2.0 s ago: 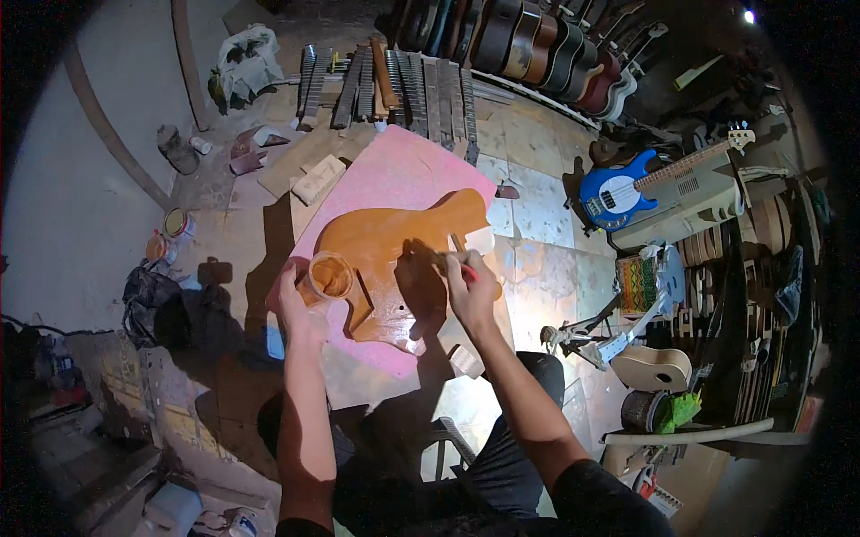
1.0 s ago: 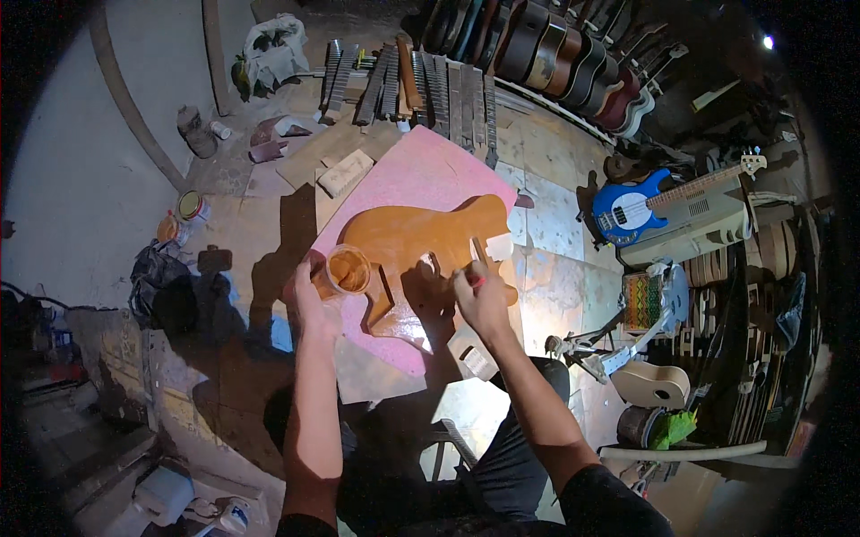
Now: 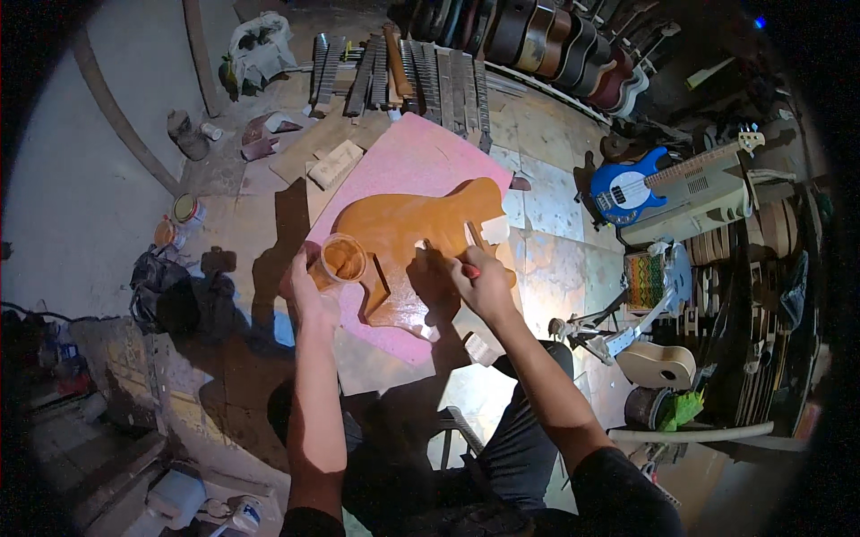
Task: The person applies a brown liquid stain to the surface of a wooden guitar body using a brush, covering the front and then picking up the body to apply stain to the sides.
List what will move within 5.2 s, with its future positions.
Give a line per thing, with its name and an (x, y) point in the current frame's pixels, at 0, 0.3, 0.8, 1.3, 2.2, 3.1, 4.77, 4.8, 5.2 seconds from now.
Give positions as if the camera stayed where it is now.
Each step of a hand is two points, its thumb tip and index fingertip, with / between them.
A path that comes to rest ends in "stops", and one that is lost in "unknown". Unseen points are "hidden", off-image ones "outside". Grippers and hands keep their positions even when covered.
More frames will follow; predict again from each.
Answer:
red-handled paintbrush: (457, 263) (459, 278) (450, 309) (439, 344) (531, 305) (487, 319) (516, 389) (520, 395) (488, 451)
clear plastic cup of stain: (340, 260) (343, 260) (339, 257) (338, 257) (343, 259) (336, 260) (344, 321) (359, 326) (426, 415)
left hand: (302, 252)/(315, 243) (302, 252)/(316, 244) (301, 251)/(317, 241) (304, 245)/(316, 241) (318, 247)/(326, 240) (305, 247)/(317, 241) (324, 305)/(345, 294) (337, 316)/(359, 307) (411, 396)/(433, 393)
right hand: (456, 262)/(463, 268) (453, 277)/(465, 284) (445, 312)/(452, 313) (436, 344)/(443, 342) (535, 307)/(532, 307) (488, 315)/(490, 323) (531, 393)/(528, 391) (532, 402)/(531, 398) (480, 462)/(485, 449)

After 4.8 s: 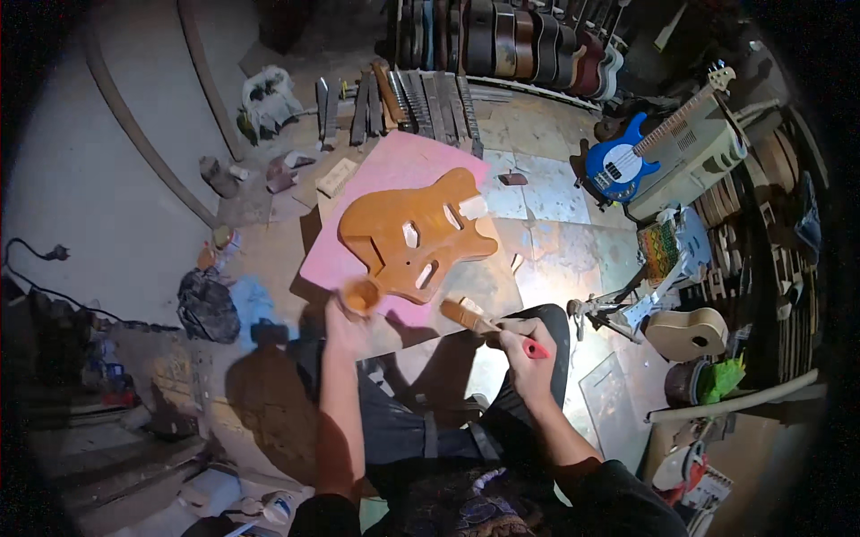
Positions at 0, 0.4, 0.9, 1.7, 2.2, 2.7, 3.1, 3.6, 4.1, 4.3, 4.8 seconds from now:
wooden guitar body: (408, 235) (408, 235) (408, 235) (408, 235) (408, 235) (404, 221) (395, 224) (402, 222) (387, 191) (374, 207) (361, 209)
red-handled paintbrush: (490, 328) (464, 382) (468, 393) (465, 376) (497, 324) (497, 320) (498, 323) (505, 319) (506, 317) (503, 319) (497, 321)
clear plastic cup of stain: (359, 297) (423, 372) (436, 382) (445, 369) (490, 315) (485, 306) (485, 304) (489, 302) (490, 302) (486, 308) (481, 311)
left hand: (340, 289)/(358, 281) (405, 352)/(427, 351) (433, 364)/(451, 366) (437, 357)/(447, 356) (407, 324)/(396, 320) (434, 228)/(398, 216) (433, 217)/(387, 214) (439, 221)/(397, 210) (386, 188)/(380, 187) (373, 201)/(381, 203) (347, 207)/(354, 207)
right hand: (502, 332)/(503, 331) (455, 391)/(462, 382) (463, 400)/(470, 393) (450, 390)/(460, 353) (476, 332)/(492, 301) (479, 319)/(499, 293) (478, 317)/(499, 292) (485, 312)/(505, 291) (485, 312)/(508, 290) (483, 317)/(505, 293) (478, 318)/(499, 293)

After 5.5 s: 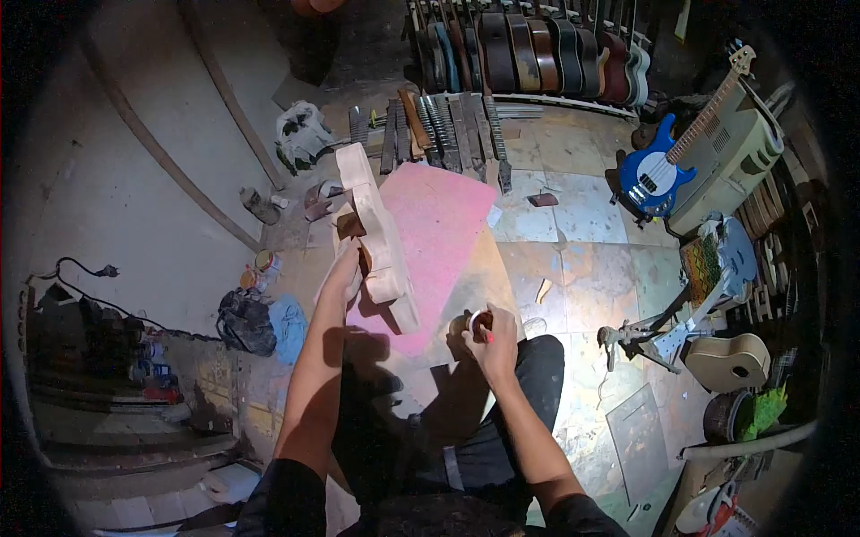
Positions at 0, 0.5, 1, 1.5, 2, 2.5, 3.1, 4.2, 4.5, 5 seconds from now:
wooden guitar body: (378, 242) (373, 242) (377, 240) (372, 242) (368, 242) (377, 239) (383, 230) (401, 230) (409, 227) (407, 226)
red-handled paintbrush: (485, 332) (470, 327) (492, 314) (484, 315) (504, 309) (514, 291) (380, 246) (373, 251) (359, 244) (391, 247)
left hand: (356, 240)/(365, 239) (353, 244)/(351, 233) (357, 243)/(361, 234) (353, 247)/(359, 241) (351, 245)/(355, 239) (365, 244)/(359, 238) (370, 241)/(360, 238) (394, 238)/(377, 232) (401, 237)/(381, 232) (391, 236)/(384, 232)
right hand: (465, 336)/(487, 306) (460, 329)/(479, 303) (478, 311)/(488, 310) (474, 309)/(480, 307) (521, 292)/(510, 307) (552, 287)/(532, 292) (385, 269)/(381, 250) (375, 262)/(378, 246) (361, 257)/(362, 240) (389, 251)/(396, 234)

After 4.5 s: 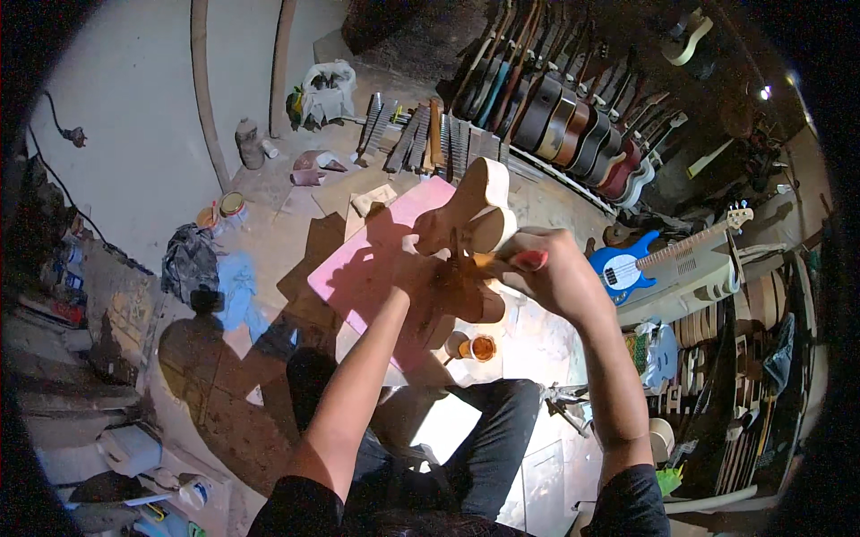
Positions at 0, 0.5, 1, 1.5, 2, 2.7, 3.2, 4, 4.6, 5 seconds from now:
wooden guitar body: (461, 248) (471, 249) (463, 243) (456, 245) (453, 246) (449, 243) (448, 246) (440, 246) (449, 243) (454, 243)
red-handled paintbrush: (500, 264) (523, 280) (535, 286) (550, 259) (531, 267) (542, 209) (541, 242) (536, 313) (532, 326) (542, 310)
left hand: (445, 253)/(417, 238) (446, 250)/(428, 240) (437, 252)/(412, 238) (436, 252)/(420, 242) (436, 250)/(415, 239) (421, 253)/(403, 238) (429, 253)/(413, 240) (421, 250)/(404, 236) (430, 249)/(410, 235) (431, 250)/(411, 236)
right hand: (499, 278)/(505, 262) (523, 282)/(530, 270) (530, 289)/(538, 285) (534, 277)/(547, 268) (525, 283)/(535, 276) (545, 201)/(548, 215) (543, 228)/(551, 239) (530, 297)/(542, 312) (539, 315)/(543, 330) (545, 293)/(552, 308)

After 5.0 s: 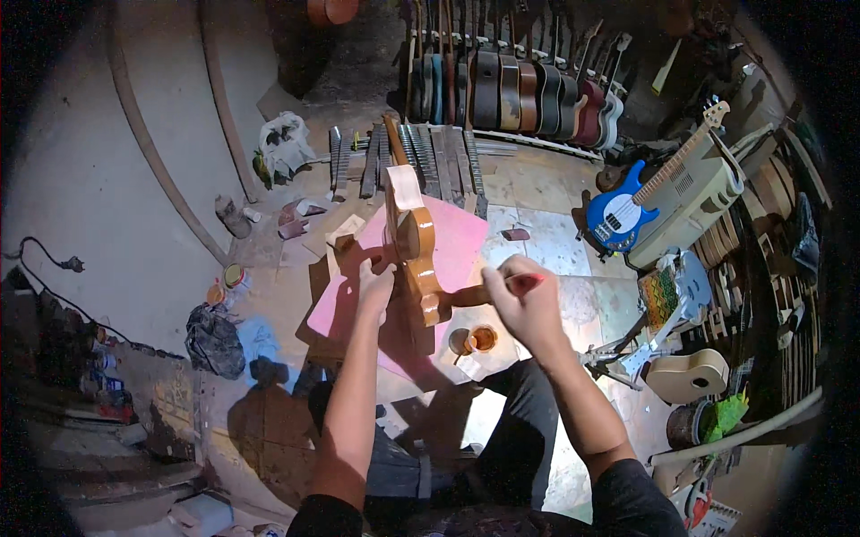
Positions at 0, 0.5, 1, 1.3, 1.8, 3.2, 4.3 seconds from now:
wooden guitar body: (413, 251) (415, 251) (412, 252) (412, 257) (415, 255) (388, 266) (370, 285)
red-handled paintbrush: (486, 293) (469, 290) (477, 292) (472, 270) (465, 355) (441, 370) (489, 334)
left hand: (391, 266)/(373, 259) (393, 264)/(373, 259) (392, 266)/(375, 261) (392, 264)/(372, 259) (392, 265)/(371, 261) (374, 268)/(364, 262) (354, 275)/(368, 275)
right hand: (482, 275)/(498, 287) (460, 279)/(477, 292) (473, 278)/(489, 293) (464, 249)/(480, 265) (461, 359)/(467, 354) (441, 386)/(448, 377) (485, 333)/(491, 333)

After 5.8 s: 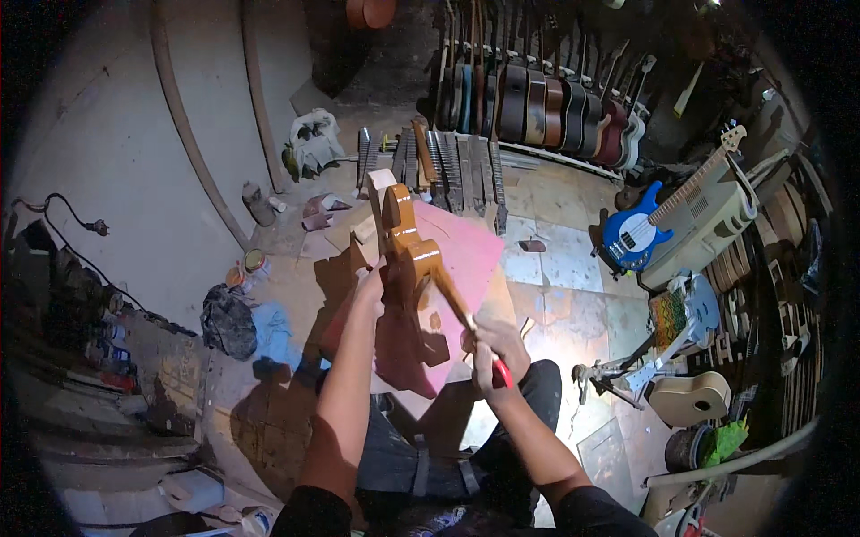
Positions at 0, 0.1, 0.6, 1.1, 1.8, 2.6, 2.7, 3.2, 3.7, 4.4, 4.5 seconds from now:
wooden guitar body: (404, 258) (409, 257) (409, 252) (415, 254) (393, 247) (372, 256) (384, 254) (396, 260) (395, 263) stops
red-handled paintbrush: (469, 322) (462, 312) (456, 330) (466, 331) (464, 324) (449, 324) (441, 319) (465, 340) (475, 356) (473, 350) (478, 343)
left hand: (384, 255)/(379, 264) (388, 254)/(381, 264) (391, 251)/(383, 261) (386, 251)/(387, 265) (376, 248)/(388, 263) (366, 254)/(377, 260) (364, 252)/(379, 264) (376, 253)/(382, 258) (374, 253)/(380, 259) (374, 252)/(380, 257) (369, 248)/(379, 261)
right hand: (471, 339)/(471, 332) (467, 330)/(467, 323) (456, 330)/(457, 322) (457, 337)/(459, 329) (465, 329)/(469, 323) (451, 331)/(455, 322) (440, 329)/(445, 319) (459, 336)/(466, 338) (470, 348)/(477, 351) (476, 340)/(478, 344) (483, 337)/(484, 341)

